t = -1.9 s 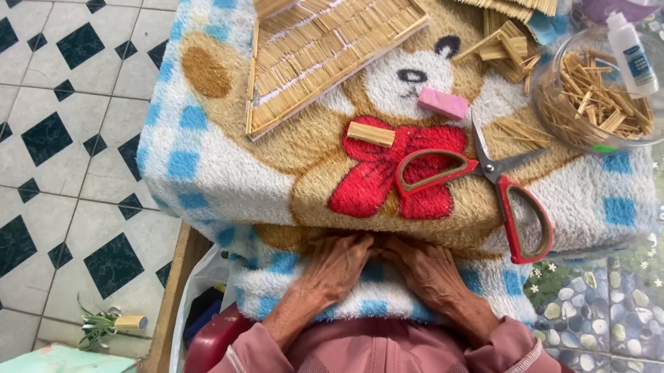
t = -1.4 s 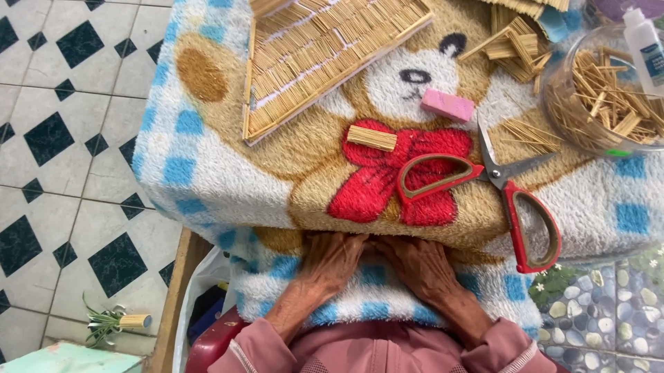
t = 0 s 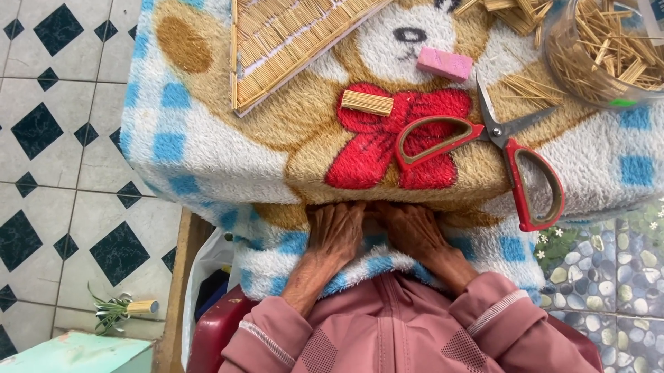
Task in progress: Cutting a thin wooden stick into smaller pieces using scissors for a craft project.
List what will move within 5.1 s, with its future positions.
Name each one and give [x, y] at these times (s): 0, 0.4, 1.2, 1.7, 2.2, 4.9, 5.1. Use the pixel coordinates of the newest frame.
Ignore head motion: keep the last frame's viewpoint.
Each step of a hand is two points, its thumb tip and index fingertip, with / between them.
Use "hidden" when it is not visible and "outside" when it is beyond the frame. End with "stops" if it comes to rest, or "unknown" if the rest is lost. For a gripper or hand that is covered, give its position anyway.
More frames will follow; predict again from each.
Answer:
red-handled scissors: [498, 134] [498, 134] [498, 134] [498, 134] [498, 134] hidden outside
long thin wooden stick: hidden hidden [369, 244] [376, 242] [385, 247] [608, 151] [645, 165]
left hand: [362, 218]/[362, 207] [359, 226]/[359, 216] [374, 243]/[354, 244] [385, 246]/[369, 240] [403, 247]/[387, 230] [555, 151]/[579, 157] [635, 169]/[630, 166]
right hand: [375, 213]/[375, 215] [377, 215]/[373, 212] [394, 262]/[392, 251] [442, 249]/[432, 228] [444, 240]/[442, 231] unknown

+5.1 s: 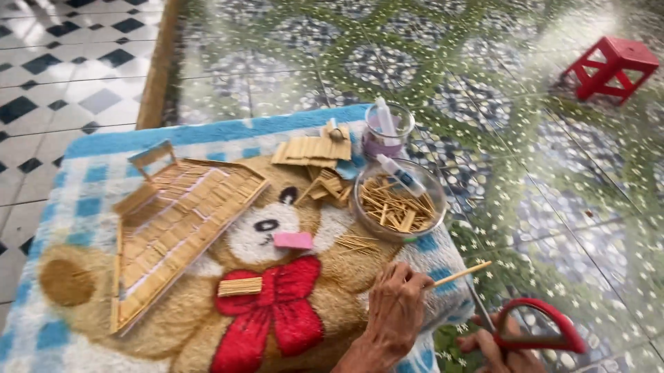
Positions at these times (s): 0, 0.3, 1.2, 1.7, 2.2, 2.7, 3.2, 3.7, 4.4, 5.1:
red-handled scissors: [508, 329] [479, 304] [463, 303] [490, 303] [486, 301] [475, 293] [477, 296] [477, 296] [476, 293] [478, 302]
long thin wooden stick: [434, 283] [438, 285] [434, 283] [457, 281] stops
left hand: [430, 287]/[427, 285] [429, 285]/[424, 291] [428, 283]/[421, 287] [453, 279]/[452, 280] [448, 279]/[449, 280] [465, 285]/[447, 281] [453, 282]/[451, 279] [459, 284]/[451, 281] [461, 287]/[448, 283] [458, 280]/[453, 281]
right hand: [483, 331]/[472, 322] [463, 317]/[474, 324] [449, 316]/[466, 338] [477, 313]/[483, 314] [475, 307]/[477, 304] [462, 295]/[459, 311] [464, 294]/[473, 329] [462, 293]/[463, 319] [456, 287]/[461, 318] [465, 298]/[467, 326]

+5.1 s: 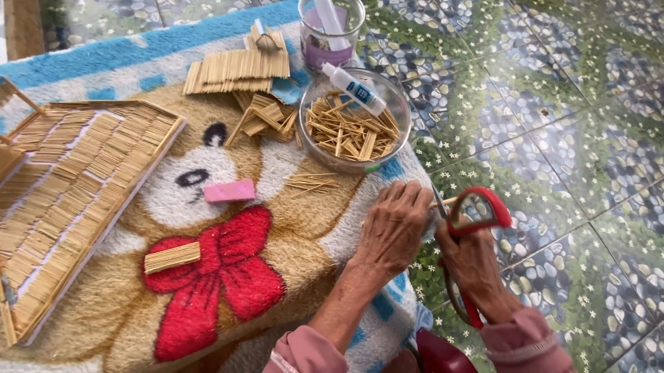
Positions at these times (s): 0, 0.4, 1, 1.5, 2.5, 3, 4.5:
red-handled scissors: [453, 226] [452, 224] [455, 215] [458, 222] [450, 218] [448, 221] [356, 251]
long thin wooden stick: [430, 206] [430, 205] [430, 208] [435, 207] [430, 206] [428, 207] [250, 291]
left hand: [431, 206]/[426, 207] [429, 208]/[425, 207] [427, 214]/[422, 212] [422, 212]/[425, 210] [435, 215]/[421, 210] [429, 214]/[420, 210] [215, 326]/[209, 326]
right hand: [438, 222]/[441, 250] [436, 221]/[436, 244] [430, 212]/[431, 239] [444, 222]/[450, 253] [432, 217]/[437, 241] [434, 218]/[434, 241] [353, 226]/[361, 220]

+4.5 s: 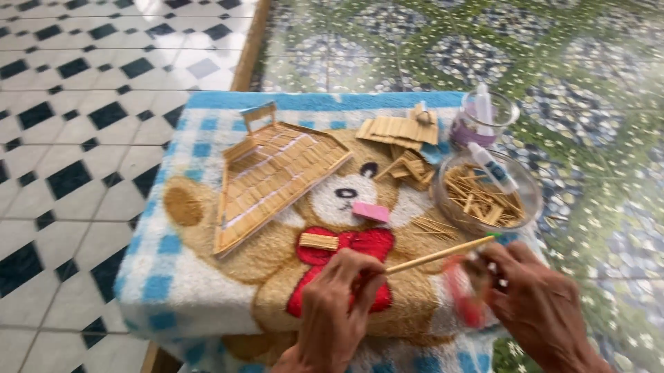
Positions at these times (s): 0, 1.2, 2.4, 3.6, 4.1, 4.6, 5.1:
red-handled scissors: [469, 287] [403, 257] stops
long thin wooden stick: [415, 262] [337, 350] [324, 336] [333, 355] [331, 361] stops
left hand: [386, 275]/[380, 274] [326, 360]/[332, 348] [258, 334]/[257, 325] [323, 363]/[313, 337] [329, 362]/[315, 371] [337, 363]/[326, 366] [329, 363]/[320, 372]
right hand: [473, 265]/[481, 263] [355, 358]/[351, 347] [452, 300]/[440, 286] [355, 359]/[353, 351] [342, 366]/[343, 361] [344, 361]/[334, 354] [347, 365]/[338, 358]

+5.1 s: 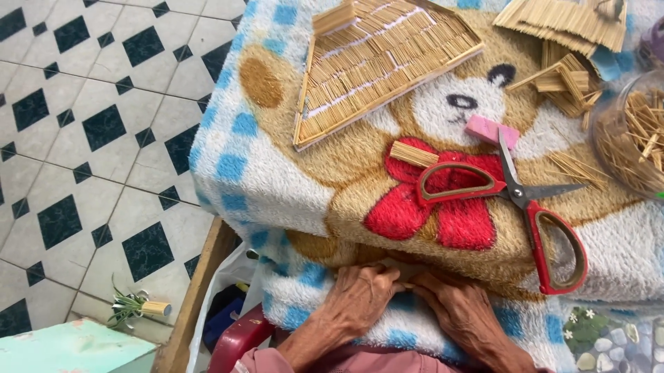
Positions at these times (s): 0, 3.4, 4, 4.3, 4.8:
long thin wooden stick: [405, 285] hidden [415, 282] [418, 293] [424, 304]
left hand: [401, 285]/[388, 290] [388, 289]/[383, 286] [414, 278]/[398, 279] [415, 285]/[405, 284] [429, 302]/[411, 295]
right hand: [416, 290]/[405, 281] [411, 288]/[409, 274] [424, 287]/[427, 280] [429, 296]/[432, 289] [437, 307]/[438, 298]

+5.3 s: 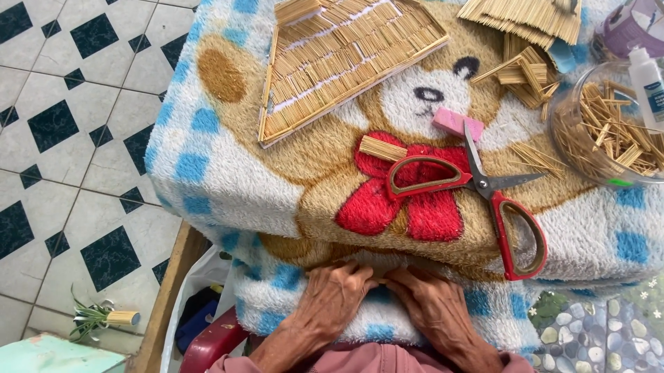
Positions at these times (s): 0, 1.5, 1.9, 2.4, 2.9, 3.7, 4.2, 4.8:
long thin wooden stick: [378, 280] hidden hidden hidden hidden [370, 253] [392, 130] [437, 88]
small flat panel of glued sticks: [383, 149] [383, 149] [383, 149] [383, 149] [383, 149] [383, 149] [383, 149] [412, 106]
left hand: [379, 283]/[366, 284] [375, 260]/[372, 244] [369, 253]/[358, 259] [367, 258]/[360, 256] [368, 254]/[361, 259] [351, 266]/[343, 276] [381, 153]/[371, 144] [420, 112]/[407, 102]
right hand: [389, 286]/[387, 281] [405, 266]/[393, 259] [391, 252]/[385, 257] [392, 242]/[391, 257] [391, 247]/[394, 260] [509, 272]/[514, 256] [493, 242]/[520, 243] [497, 240]/[518, 241]

